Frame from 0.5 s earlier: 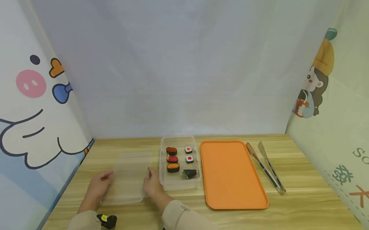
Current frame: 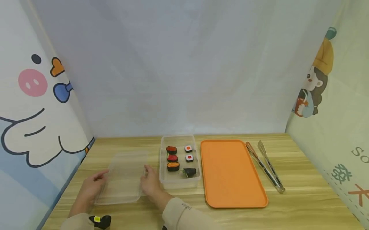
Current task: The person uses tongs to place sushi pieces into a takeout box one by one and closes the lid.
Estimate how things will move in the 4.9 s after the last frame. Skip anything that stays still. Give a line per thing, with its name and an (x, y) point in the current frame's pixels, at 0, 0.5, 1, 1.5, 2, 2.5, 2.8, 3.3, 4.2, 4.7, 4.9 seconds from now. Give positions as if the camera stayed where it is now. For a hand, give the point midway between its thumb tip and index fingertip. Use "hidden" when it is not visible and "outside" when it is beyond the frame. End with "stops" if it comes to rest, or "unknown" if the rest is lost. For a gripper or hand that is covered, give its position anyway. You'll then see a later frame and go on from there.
clear plastic box lid: (123, 178) (130, 163) (159, 155) (179, 147) (183, 139) (183, 135) (183, 146) (180, 150) (180, 158) stops
left hand: (110, 170) (115, 156) (141, 149) (160, 145) (162, 139) (161, 140) (161, 142) (162, 143) (166, 152) (166, 158) (166, 158)
right hand: (144, 167) (152, 155) (177, 145) (196, 141) (200, 136) (202, 137) (201, 138) (195, 141) (191, 153) (190, 157) (190, 157)

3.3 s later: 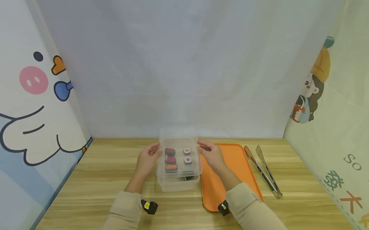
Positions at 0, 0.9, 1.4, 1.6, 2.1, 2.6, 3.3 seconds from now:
clear plastic box lid: (179, 152) (178, 160) stops
left hand: (161, 145) (165, 154) (165, 159) (165, 159) (165, 160) (166, 149) (167, 141)
right hand: (195, 144) (190, 155) (189, 159) (189, 159) (190, 159) (190, 148) (190, 141)

